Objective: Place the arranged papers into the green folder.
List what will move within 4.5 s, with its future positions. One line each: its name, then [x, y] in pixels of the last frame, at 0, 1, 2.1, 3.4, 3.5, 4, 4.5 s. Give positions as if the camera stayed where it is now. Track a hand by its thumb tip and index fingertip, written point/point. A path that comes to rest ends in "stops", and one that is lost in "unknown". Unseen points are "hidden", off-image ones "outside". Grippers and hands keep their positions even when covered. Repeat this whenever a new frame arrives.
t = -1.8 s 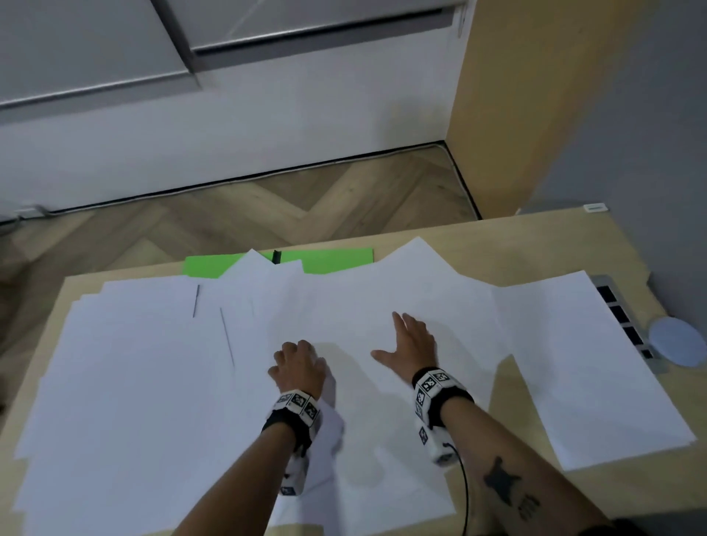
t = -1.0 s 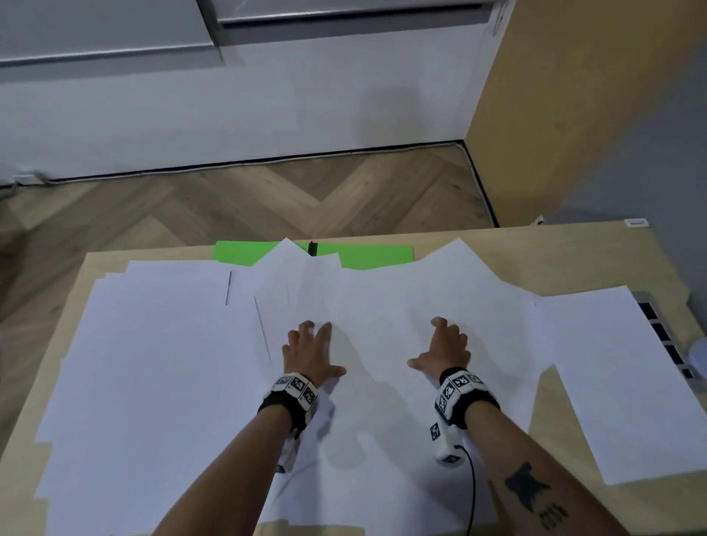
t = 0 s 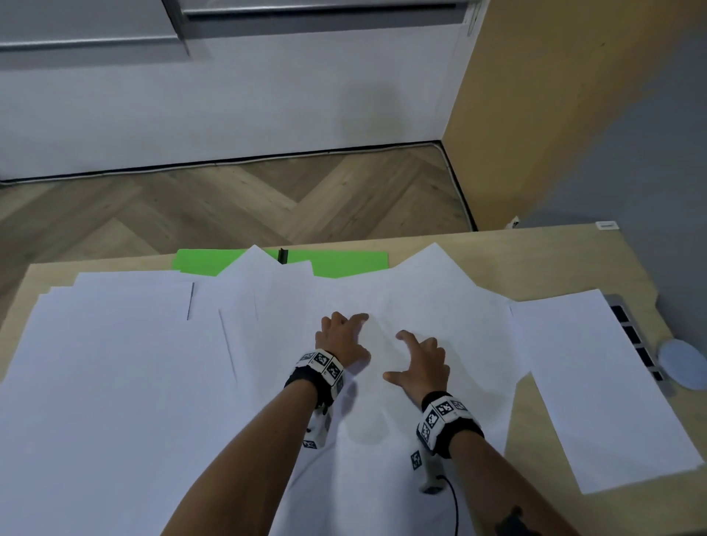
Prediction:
stack of white paper sheets: [398, 437] [413, 445] [399, 439] [381, 427] [382, 428] [415, 427] [399, 437]
white paper sheet: hidden hidden [362, 352] [378, 255] [400, 261] [341, 426] [387, 426]
left hand: [364, 354]/[363, 316] [333, 334]/[312, 316] [350, 349]/[354, 342] [301, 187]/[297, 206] [291, 180]/[292, 194] [359, 304]/[357, 305] [428, 339]/[428, 340]
right hand: [385, 373]/[398, 339] [439, 373]/[430, 367] [417, 382]/[411, 369] [422, 360]/[416, 359] [424, 358]/[419, 354] [427, 349]/[421, 351] [416, 373]/[417, 350]

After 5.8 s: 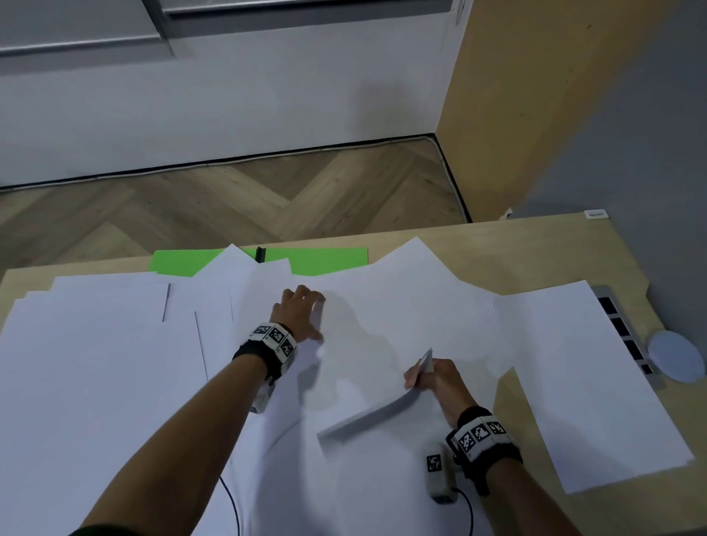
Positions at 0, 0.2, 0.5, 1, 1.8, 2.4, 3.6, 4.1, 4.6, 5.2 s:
stack of white paper sheets: [387, 464] [382, 458] [377, 453] [376, 447] [374, 427] [369, 437] [376, 424] [361, 418] stops
white paper sheet: [370, 332] [370, 332] [372, 332] [373, 346] [359, 303] [323, 299] [373, 408] hidden hidden hidden
white paper sheet: hidden hidden hidden hidden hidden hidden hidden [281, 377] [291, 360] [280, 374]
left hand: [322, 340]/[320, 298] [324, 340]/[320, 287] [329, 329]/[324, 289] [336, 327]/[337, 301] [316, 318]/[313, 322] [283, 286]/[285, 285] [331, 377]/[325, 378] [260, 334]/[252, 318] [255, 321]/[253, 308] [264, 329]/[254, 313]
right hand: [417, 389]/[414, 387] [415, 389]/[412, 386] [417, 389]/[408, 381] [417, 388]/[411, 384] [417, 368]/[408, 357] [413, 376]/[407, 368] [394, 377]/[399, 362] [390, 377]/[394, 362] stops

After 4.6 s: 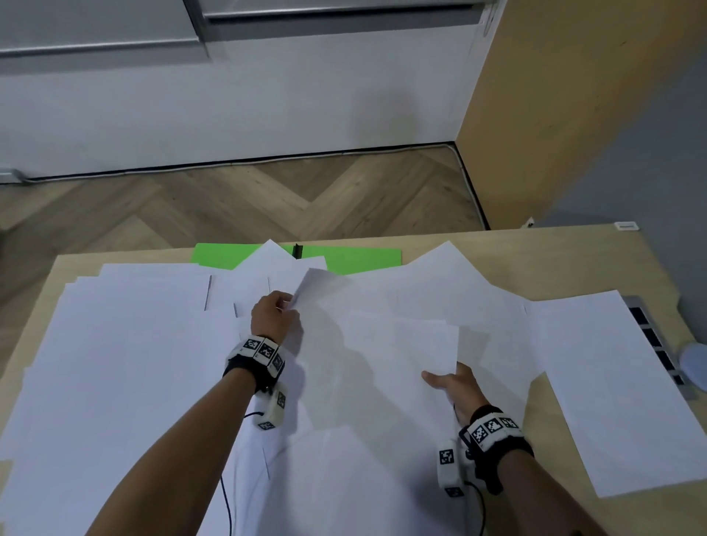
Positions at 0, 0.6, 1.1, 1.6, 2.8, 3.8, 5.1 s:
stack of white paper sheets: [392, 411] [393, 411] [392, 409] [392, 410] [387, 432] [409, 412] [420, 415]
white paper sheet: [326, 354] [315, 367] [322, 369] [329, 366] [351, 336] [403, 401] hidden
left hand: [294, 315]/[291, 302] [302, 323]/[292, 307] [320, 322]/[296, 301] [323, 331]/[324, 316] [318, 318]/[317, 314] [348, 326]/[347, 328] [356, 310]/[334, 293]
right hand: [421, 377]/[424, 363] [422, 375]/[424, 362] [422, 376]/[424, 363] [421, 375]/[424, 362] [421, 362]/[423, 365] [437, 376]/[443, 362] [456, 384]/[447, 369]

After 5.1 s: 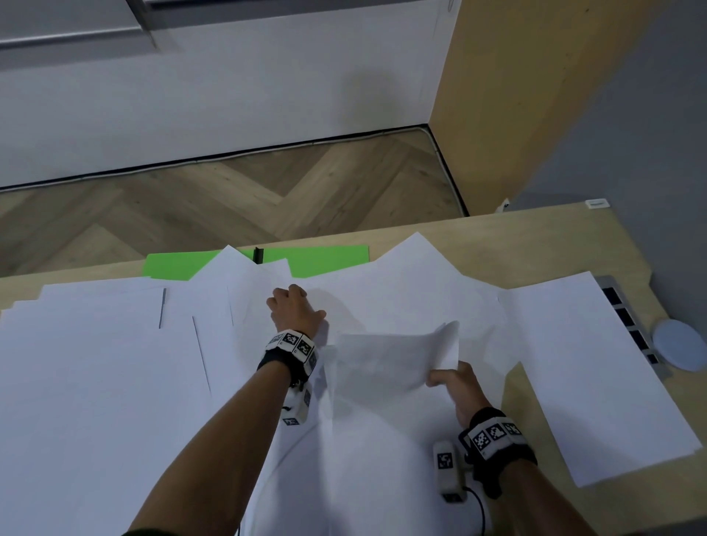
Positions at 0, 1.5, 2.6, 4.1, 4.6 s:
stack of white paper sheets: [394, 420] [394, 415] [343, 412] [322, 340] [334, 269]
white paper sheet: [326, 326] [324, 337] [296, 305] hidden hidden
left hand: [323, 314]/[300, 297] [325, 336]/[299, 317] [228, 323]/[232, 326] [277, 338]/[268, 306] [274, 281]/[270, 254]
right hand: [429, 384]/[421, 368] [427, 384]/[422, 367] [372, 352]/[379, 354] [349, 329]/[343, 307] [387, 265]/[387, 248]

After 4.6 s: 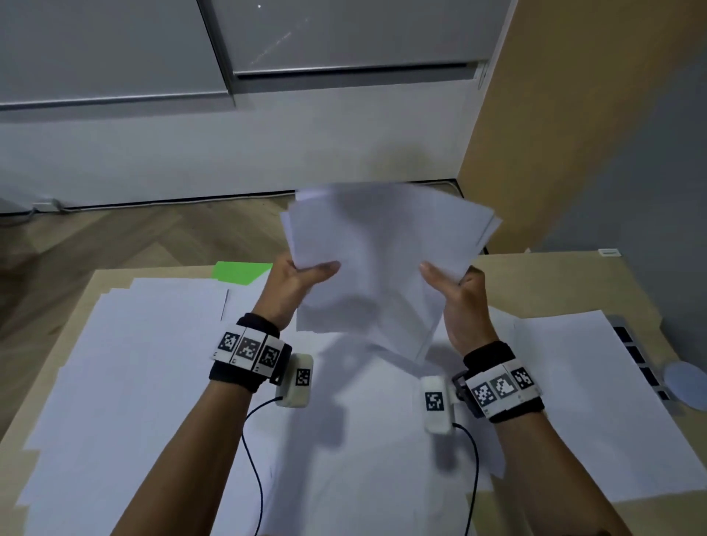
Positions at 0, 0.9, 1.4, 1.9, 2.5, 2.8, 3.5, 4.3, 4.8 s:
stack of white paper sheets: [383, 265] [366, 296] [359, 330] [450, 289] [578, 379] [588, 397] [579, 396] [586, 394] [586, 394]
left hand: [340, 270]/[338, 251] [338, 319]/[333, 297] [337, 353]/[329, 333] [413, 312]/[412, 299] [528, 371]/[526, 367] [554, 395]/[549, 382] [548, 399]/[541, 406] [400, 348]/[399, 343] [225, 383]/[219, 373]
right hand: [423, 266]/[424, 253] [393, 312]/[402, 303] [377, 357]/[391, 344] [478, 332]/[478, 316] [628, 414]/[629, 395] [637, 411]/[655, 397] [612, 404]/[637, 381] [409, 348]/[419, 325] [270, 386]/[281, 351]

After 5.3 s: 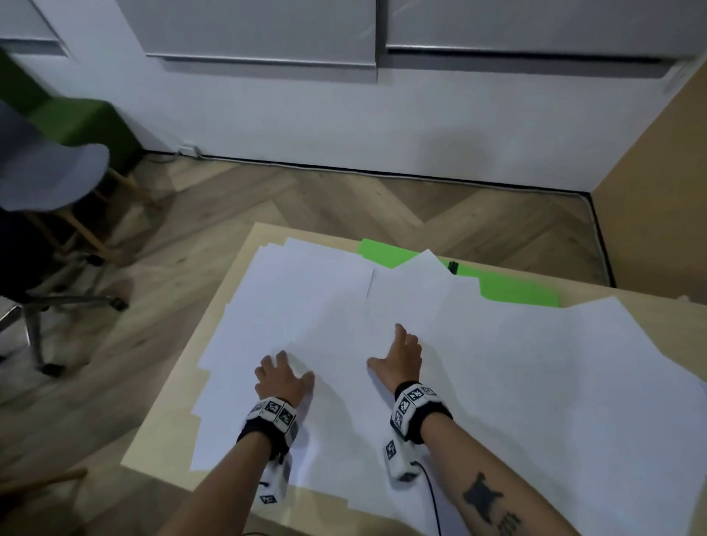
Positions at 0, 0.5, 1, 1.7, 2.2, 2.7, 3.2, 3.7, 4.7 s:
white paper sheet: [320, 387] [328, 393] [376, 409] [305, 408] [303, 400] [328, 397] [319, 402] [348, 390] [330, 376]
white paper sheet: hidden [245, 367] [245, 367] [236, 359] [228, 360] [236, 336] [211, 233] [284, 367] [312, 356]
left hand: [312, 375]/[284, 357] [302, 365]/[290, 347] [268, 342]/[246, 324] [250, 340]/[225, 330] [243, 343]/[228, 311] [225, 309]/[222, 309] [230, 216]/[243, 208] [272, 313]/[274, 312] [293, 322]/[298, 322]
right hand: [371, 360]/[397, 330] [347, 364]/[354, 354] [403, 371]/[413, 364] [333, 374]/[336, 372] [333, 368]/[335, 362] [357, 366]/[360, 361] [353, 370]/[362, 369] [364, 353]/[367, 349] [349, 342]/[354, 336]

